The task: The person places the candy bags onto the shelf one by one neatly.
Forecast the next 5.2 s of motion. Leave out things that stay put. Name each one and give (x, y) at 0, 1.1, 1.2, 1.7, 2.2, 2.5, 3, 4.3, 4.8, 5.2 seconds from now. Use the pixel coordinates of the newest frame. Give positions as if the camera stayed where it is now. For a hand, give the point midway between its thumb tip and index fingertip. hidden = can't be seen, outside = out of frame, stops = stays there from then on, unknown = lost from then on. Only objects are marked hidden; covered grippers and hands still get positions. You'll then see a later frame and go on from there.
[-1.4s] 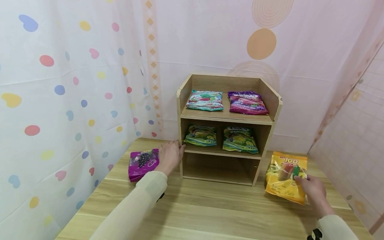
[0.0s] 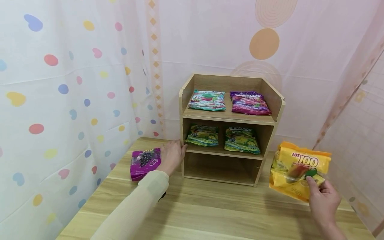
yellow mango candy bag: (299, 172) (273, 175) (270, 176) (262, 177) (254, 181) (249, 183) (245, 187) (235, 177) stops
right hand: (298, 173) (273, 176) (270, 177) (262, 178) (255, 180) (250, 180) (245, 185) (241, 171) (242, 173) (227, 184)

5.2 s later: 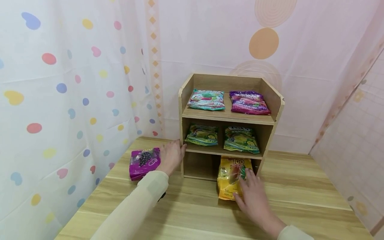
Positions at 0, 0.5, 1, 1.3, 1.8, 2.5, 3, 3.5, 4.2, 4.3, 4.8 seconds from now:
yellow mango candy bag: (234, 177) (236, 175) (236, 171) (237, 171) (236, 170) (236, 168) stops

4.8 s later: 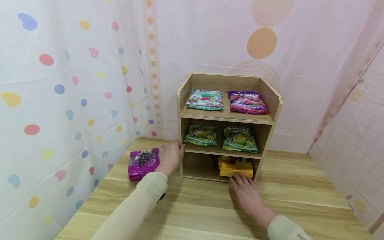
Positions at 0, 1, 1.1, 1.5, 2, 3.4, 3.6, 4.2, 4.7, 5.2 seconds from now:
left hand: (174, 147) (174, 147) (174, 147) (174, 147) (174, 147) (174, 147) (174, 147) (173, 146) (158, 153) (147, 162)
right hand: (223, 183) (223, 183) (224, 181) (233, 171) (251, 155) (254, 139) (254, 139) (252, 148) stops

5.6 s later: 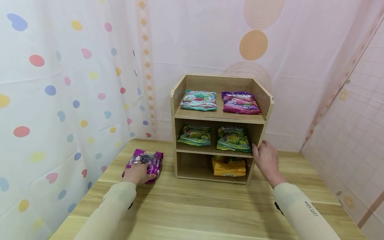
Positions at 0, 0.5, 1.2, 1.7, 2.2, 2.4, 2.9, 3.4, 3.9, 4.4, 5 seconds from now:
purple blackcurrant candy bag: (145, 163) (148, 167) (151, 177) (152, 177) (151, 177) (151, 178) (151, 179) (154, 182) (151, 189) (152, 192) (168, 191)
left hand: (144, 169) (133, 165) (136, 171) (133, 173) (130, 173) (129, 174) (132, 176) (133, 180) (131, 183) (132, 184) (150, 182)

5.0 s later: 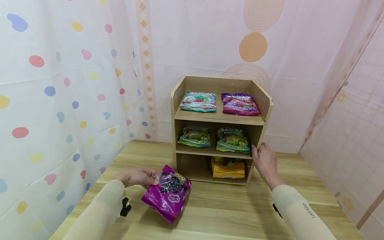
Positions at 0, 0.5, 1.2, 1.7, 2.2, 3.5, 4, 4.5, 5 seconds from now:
purple blackcurrant candy bag: (168, 193) (177, 189) (195, 182) (191, 179) (193, 180) (196, 170) (197, 168) (196, 169) (195, 166)
left hand: (149, 183) (159, 179) (174, 175) (171, 174) (177, 176) (189, 176) (190, 179) (185, 179) (183, 172)

